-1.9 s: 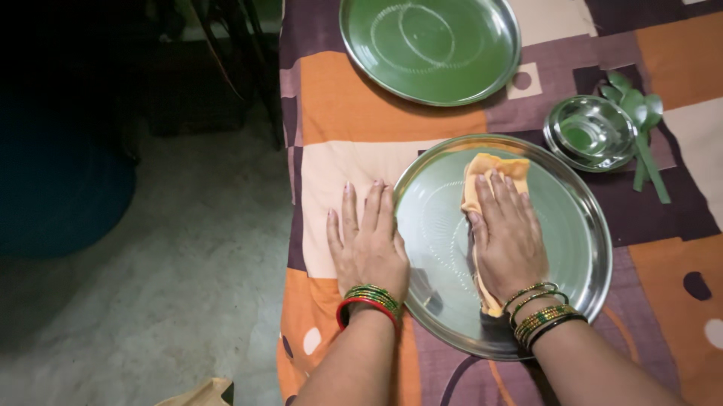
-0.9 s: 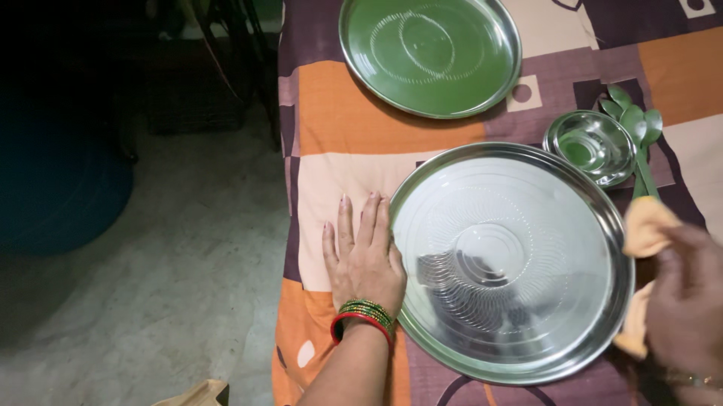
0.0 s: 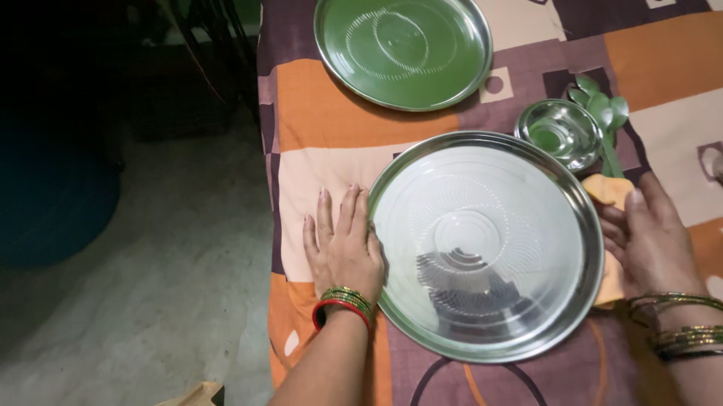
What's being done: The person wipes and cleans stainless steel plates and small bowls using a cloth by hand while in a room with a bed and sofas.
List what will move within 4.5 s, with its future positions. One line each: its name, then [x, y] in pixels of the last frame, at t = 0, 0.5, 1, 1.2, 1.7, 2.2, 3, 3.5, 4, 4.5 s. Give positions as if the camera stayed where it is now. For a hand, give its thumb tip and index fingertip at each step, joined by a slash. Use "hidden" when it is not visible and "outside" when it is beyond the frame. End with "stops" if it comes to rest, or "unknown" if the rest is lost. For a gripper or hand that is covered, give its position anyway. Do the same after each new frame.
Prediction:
round stainless steel plate: [483, 246] [500, 272] [621, 299] [649, 323] hidden hidden hidden hidden hidden hidden
left hand: [369, 234]/[360, 190] [356, 232]/[355, 178] [297, 205]/[299, 171] [253, 191]/[304, 164] unknown
right hand: [638, 200]/[633, 184] [628, 269]/[654, 211] outside outside unknown

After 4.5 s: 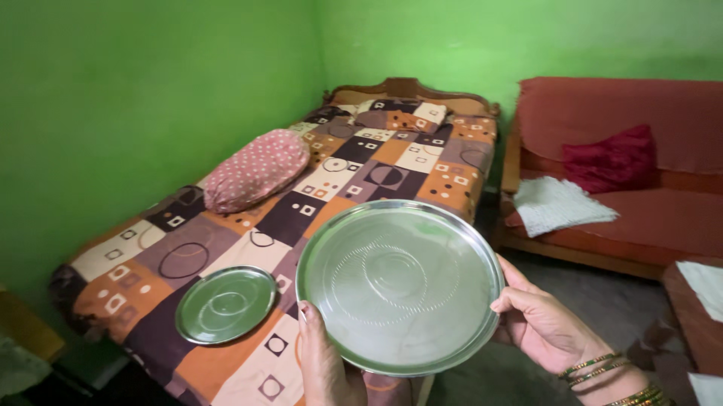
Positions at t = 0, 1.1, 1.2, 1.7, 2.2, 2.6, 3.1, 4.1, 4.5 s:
round stainless steel plate: [400, 286] [616, 332] [639, 339] outside outside outside outside outside outside
left hand: [301, 298]/[318, 285] [510, 300]/[503, 292] [529, 305]/[520, 299] [613, 332]/[588, 330] [696, 346]/[671, 339] outside/[710, 347] outside outside outside
right hand: [495, 304]/[475, 253] outside outside outside outside outside outside outside unknown

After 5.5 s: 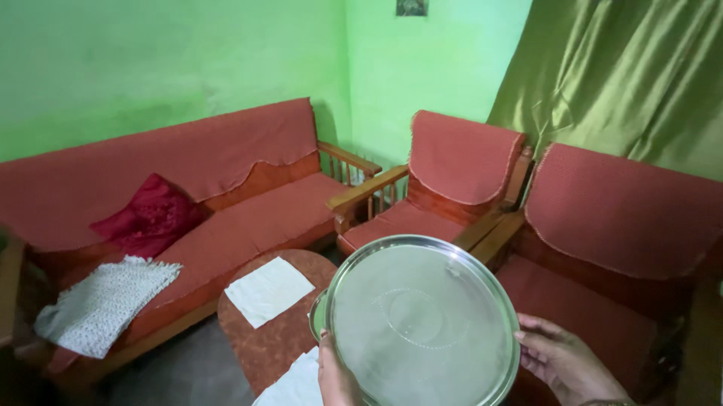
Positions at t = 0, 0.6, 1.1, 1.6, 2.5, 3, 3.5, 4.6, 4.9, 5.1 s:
round stainless steel plate: [421, 325] [404, 294] [409, 281] [417, 295] [446, 344] [438, 384] outside outside outside outside
left hand: [324, 334]/[342, 326] [327, 338]/[330, 327] [347, 330]/[346, 314] [356, 362]/[348, 342] outside outside outside outside outside outside
right hand: [522, 330]/[512, 323] [469, 285]/[461, 280] [446, 259]/[436, 256] [442, 262]/[431, 257] [459, 291]/[444, 287] [445, 322]/[433, 321] [446, 379]/[437, 375] outside/[448, 405] outside/[441, 397] outside

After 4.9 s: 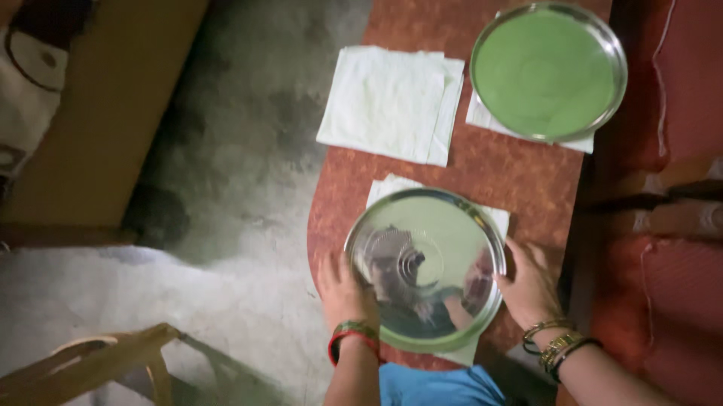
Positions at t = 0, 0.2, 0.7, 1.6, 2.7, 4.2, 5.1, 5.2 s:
left hand: [367, 284]/[342, 247] [391, 304]/[368, 244] [384, 292]/[385, 240] [437, 395]/[398, 259] outside/[10, 67] unknown
right hand: [495, 276]/[507, 242] [462, 298]/[464, 246] [459, 319]/[442, 261] [500, 365]/[497, 285] [527, 320]/[550, 160] outside [329, 353]/[275, 108] [245, 378]/[152, 137]

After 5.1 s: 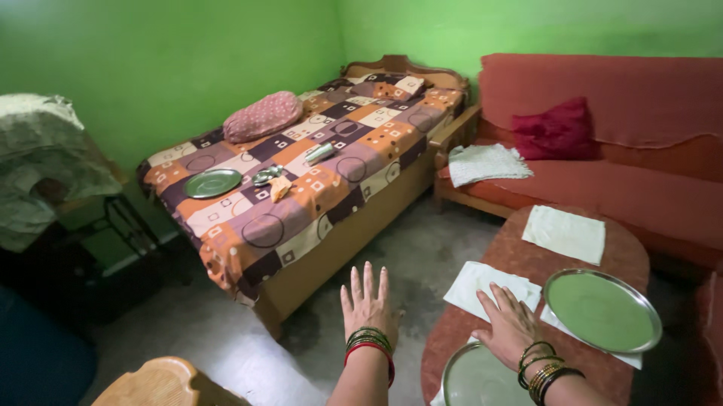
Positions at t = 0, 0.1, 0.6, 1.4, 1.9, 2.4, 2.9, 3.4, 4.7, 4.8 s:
left hand: [402, 314]/[382, 267] [384, 312]/[364, 267] [310, 309]/[283, 268] [258, 287]/[226, 260] [241, 247]/[209, 231] [227, 207]/[194, 197] [209, 182]/[182, 172] [220, 171]/[198, 165] [235, 192]/[217, 191] [234, 195]/[217, 194]
right hand: [477, 333]/[480, 290] [460, 331]/[463, 288] [382, 318]/[388, 277] [324, 293]/[329, 260] [299, 248]/[296, 221] [279, 210]/[275, 186] [258, 186]/[256, 164] [261, 174]/[258, 157] [243, 188]/[241, 183] [240, 190]/[240, 184]

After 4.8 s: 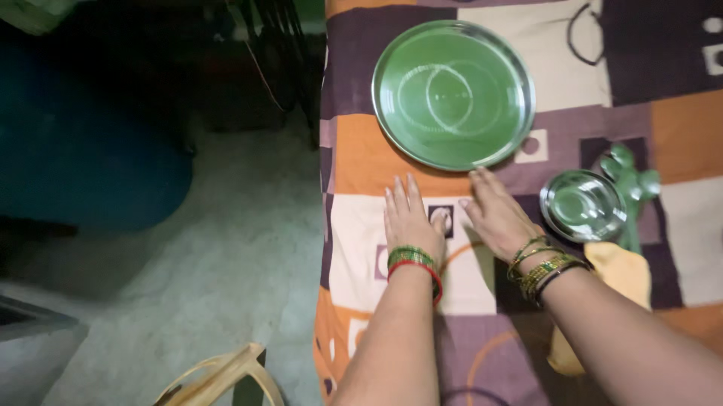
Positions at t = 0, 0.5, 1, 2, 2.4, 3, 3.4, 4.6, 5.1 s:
light orange wiping cloth: [612, 288] [612, 288] [612, 288] [602, 299] [505, 309] [482, 249] [417, 249] [452, 242] [466, 274]
round stainless steel plate: [453, 96] [449, 110] [462, 115] [466, 286] stops
left hand: [442, 215]/[406, 176] [434, 233]/[405, 201] [439, 227]/[412, 196] [385, 291]/[368, 256] [395, 297]/[370, 257] [380, 287]/[362, 255] [387, 279]/[363, 252] [403, 278]/[366, 248] [401, 276]/[364, 248]
right hand: [466, 204]/[477, 173] [483, 171]/[486, 176] [502, 183]/[510, 174] [612, 308]/[602, 273] [525, 315]/[516, 283] [442, 262]/[468, 223] [392, 276]/[393, 231] [421, 273]/[418, 233] [424, 299]/[435, 256]

